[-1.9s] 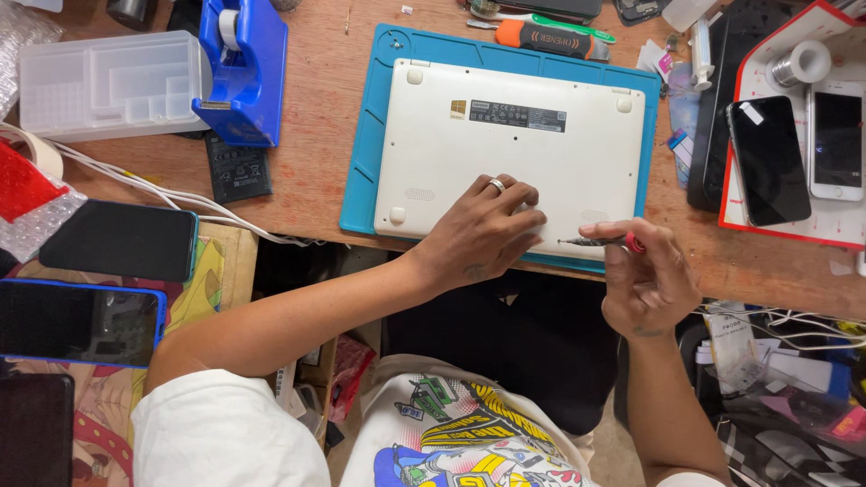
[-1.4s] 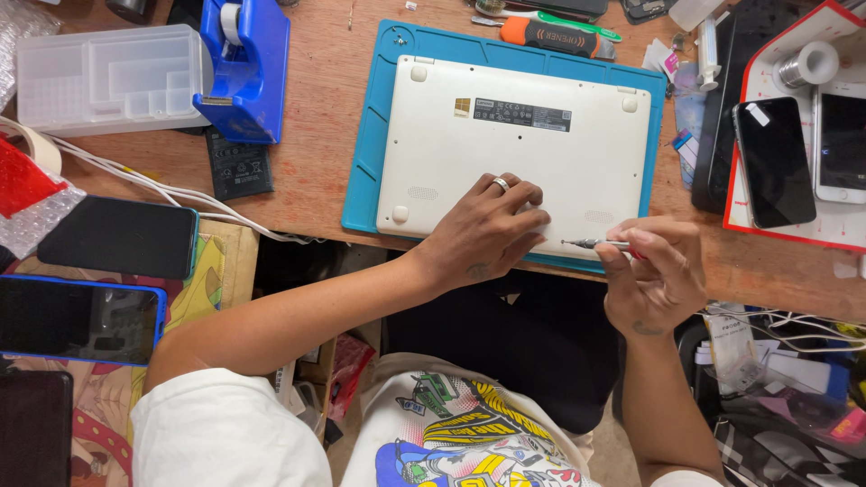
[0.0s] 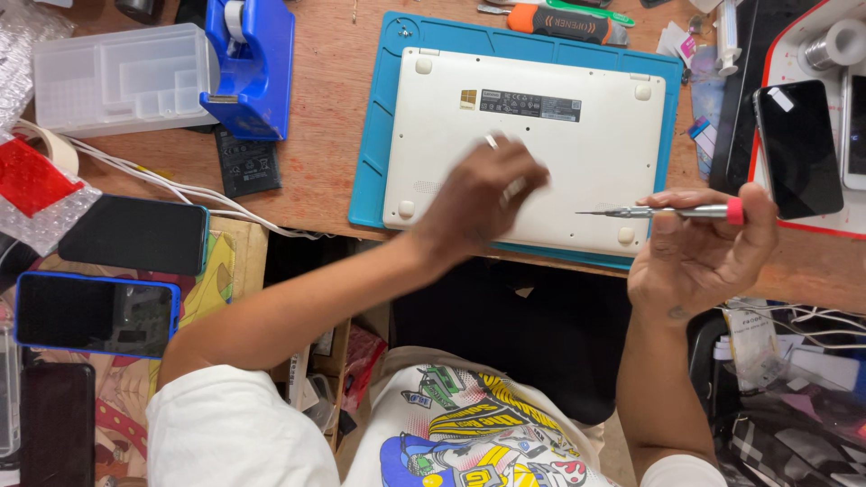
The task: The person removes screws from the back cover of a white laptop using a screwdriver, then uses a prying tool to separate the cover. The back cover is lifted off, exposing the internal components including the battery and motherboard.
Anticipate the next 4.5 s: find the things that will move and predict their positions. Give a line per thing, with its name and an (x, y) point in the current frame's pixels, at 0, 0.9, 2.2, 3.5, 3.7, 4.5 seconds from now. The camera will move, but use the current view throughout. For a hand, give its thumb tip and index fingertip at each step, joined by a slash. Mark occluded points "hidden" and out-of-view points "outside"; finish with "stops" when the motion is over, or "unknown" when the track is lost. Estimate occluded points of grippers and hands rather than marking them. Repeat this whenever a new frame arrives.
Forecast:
silver precision screwdriver with red cap: (666, 212) (697, 250) (680, 246) (687, 246) (684, 246) (715, 236)
left hand: (535, 184)/(534, 179) (465, 83)/(470, 68) (481, 125)/(487, 110) (481, 124)/(486, 115) (482, 125)/(487, 114) (502, 146)/(507, 128)
right hand: (661, 215)/(745, 195) (689, 247)/(758, 229) (686, 247)/(720, 229) (688, 250)/(732, 228) (677, 247)/(725, 225) (717, 245)/(796, 220)

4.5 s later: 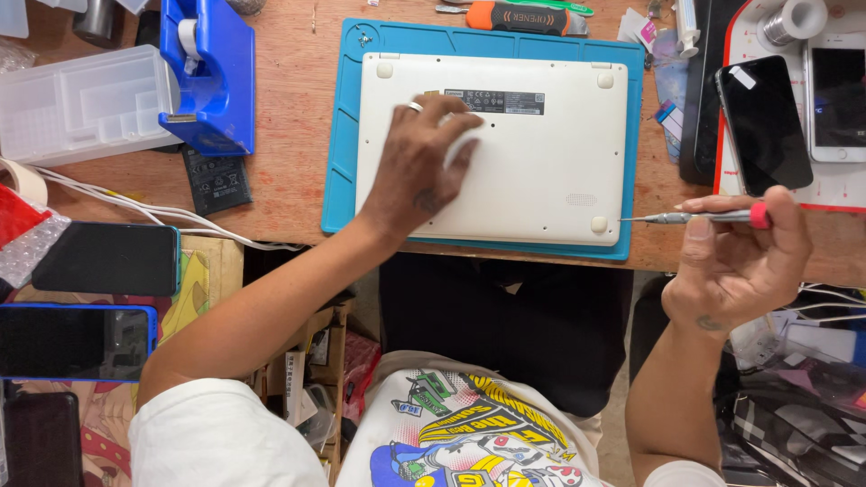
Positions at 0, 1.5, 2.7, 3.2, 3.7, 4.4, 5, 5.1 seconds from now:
silver precision screwdriver with red cap: (697, 218) (697, 166) (669, 134) (669, 141) (674, 144) (670, 136) (674, 139) (682, 140)
left hand: (477, 144)/(480, 126) (380, 46)/(388, 26) (494, 161)/(501, 147) (512, 189)/(521, 179) (512, 193)/(526, 181) (583, 158)/(616, 116) (583, 162)/(614, 121) (585, 165)/(613, 122)
right hand: (699, 226)/(774, 195) (693, 171)/(759, 144) (668, 133)/(707, 92) (644, 142)/(707, 101) (675, 146)/(714, 108) (661, 149)/(719, 103) (673, 140)/(732, 107) (686, 139)/(748, 106)

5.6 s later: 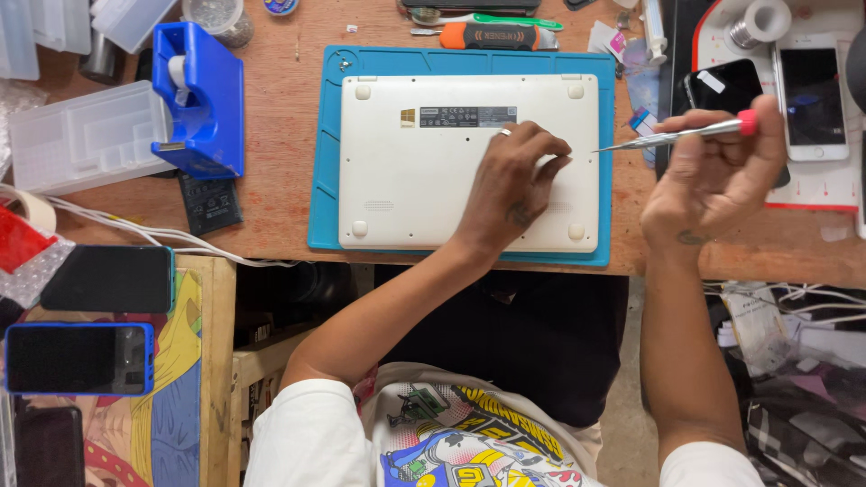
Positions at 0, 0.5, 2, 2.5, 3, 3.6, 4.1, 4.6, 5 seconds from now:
silver precision screwdriver with red cap: (677, 135) (669, 132) (645, 24) (651, 33) (600, 90) (598, 74) (620, 101) stops
orange and black prying tool: (495, 38) (495, 38) (495, 38) (495, 38) (495, 38) (495, 38) (495, 38) (489, 34) (647, 62)
left hand: (560, 162)/(563, 155) (326, 59)/(328, 51) (349, 82)/(355, 75) (343, 83)/(353, 83) (307, 139)/(311, 132) (330, 223)/(328, 195) (332, 217)/(330, 198) (328, 208)/(327, 196) (401, 226)/(395, 207)
right hand: (688, 137)/(758, 108) (682, 131)/(744, 100) (642, 32)/outside (638, 48)/outside (597, 96)/(604, 56) (603, 92)/(613, 50) (570, 74)/(565, 50) (506, 56)/(507, 19) (610, 97)/(634, 97)

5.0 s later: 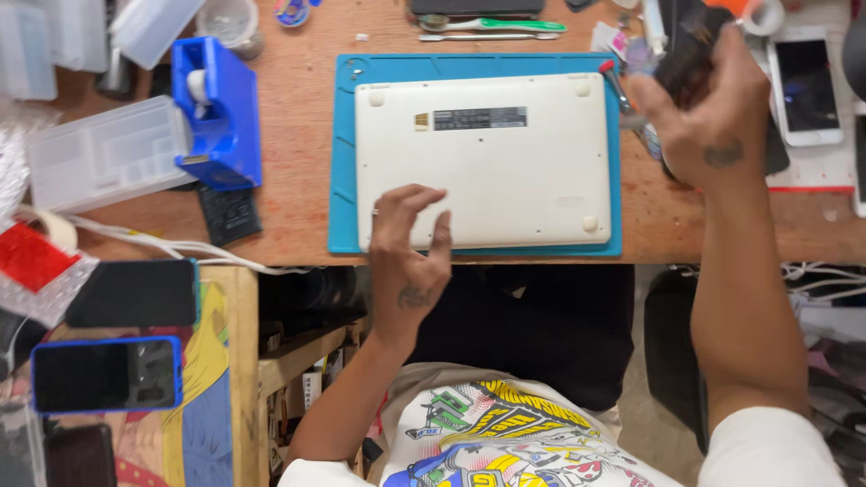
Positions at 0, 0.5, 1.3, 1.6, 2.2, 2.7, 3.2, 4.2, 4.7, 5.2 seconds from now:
orange and black prying tool: (683, 57) (739, 215) (718, 212) (732, 215) (726, 220) (711, 230) (694, 230) (755, 231) (671, 237) (547, 233)
left hand: (447, 215)/(442, 197) (591, 231)/(588, 207) (588, 230)/(585, 209) (588, 232)/(588, 210) (602, 240)/(598, 207) (601, 243)/(618, 199) (594, 230)/(638, 202) (591, 237)/(599, 219) (512, 231)/(523, 214) (381, 172)/(397, 158)
right hand: (645, 91)/(669, 91) (684, 189)/(684, 193) (660, 189)/(669, 200) (667, 191)/(674, 201) (723, 208)/(742, 205) (724, 231)/(728, 224) (697, 239)/(704, 220) (752, 233)/(770, 227) (661, 245)/(677, 222) (533, 240)/(534, 223)

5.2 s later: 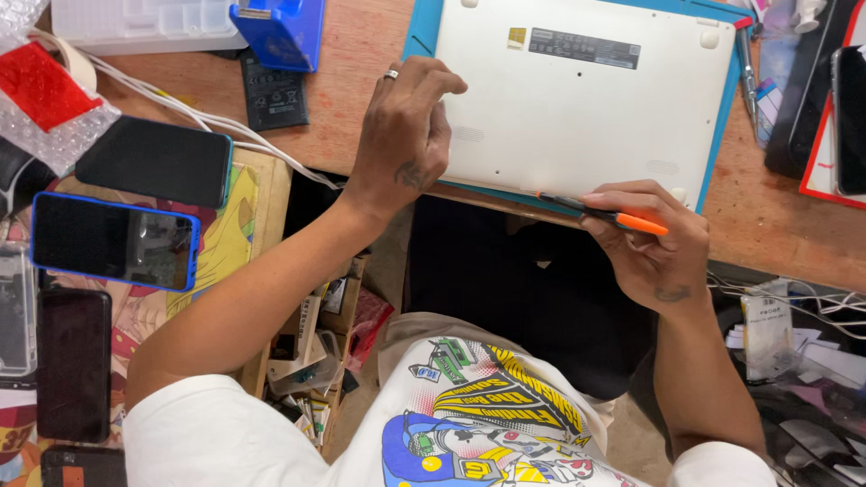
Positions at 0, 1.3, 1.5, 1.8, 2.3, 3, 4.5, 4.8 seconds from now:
orange and black prying tool: (606, 215) (531, 258) (570, 246) (597, 211) (573, 208) (525, 251) (497, 238) (496, 193)
left hand: (432, 104)/(456, 91) (430, 121)/(455, 93) (428, 119)/(449, 93) (420, 115)/(446, 89) (417, 118)/(442, 89) (414, 121)/(441, 89) (407, 110)/(433, 83) (402, 98)/(430, 81)
right hand: (585, 220)/(594, 201) (526, 270)/(517, 263) (552, 245)/(564, 234) (550, 207)/(556, 188) (525, 202)/(526, 181) (506, 229)/(499, 207) (472, 216)/(463, 195) (455, 195)/(449, 174)

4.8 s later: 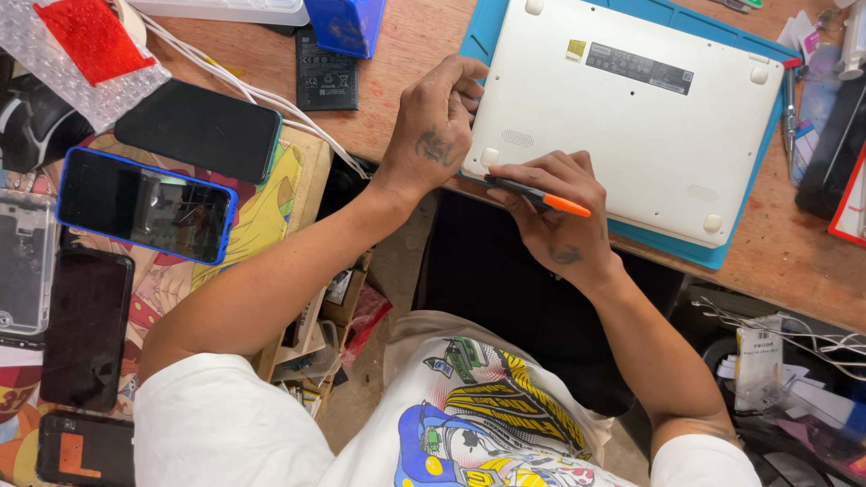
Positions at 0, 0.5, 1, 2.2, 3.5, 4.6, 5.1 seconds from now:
orange and black prying tool: (539, 196) (464, 241) (553, 230) (477, 55) (430, 69) (482, 14) (499, 13)
left hand: (454, 89)/(484, 77) (451, 96)/(480, 75) (453, 101)/(471, 94) (446, 122)/(456, 128) (384, 14)/(378, 17) (445, 146)/(459, 142) (459, 151)/(464, 160)
right hand: (496, 193)/(495, 171) (469, 220)/(452, 199) (505, 210)/(505, 188) (460, 127)/(494, 110) (439, 128)/(451, 59) (459, 53)/(475, 13) (472, 56)/(495, 12)

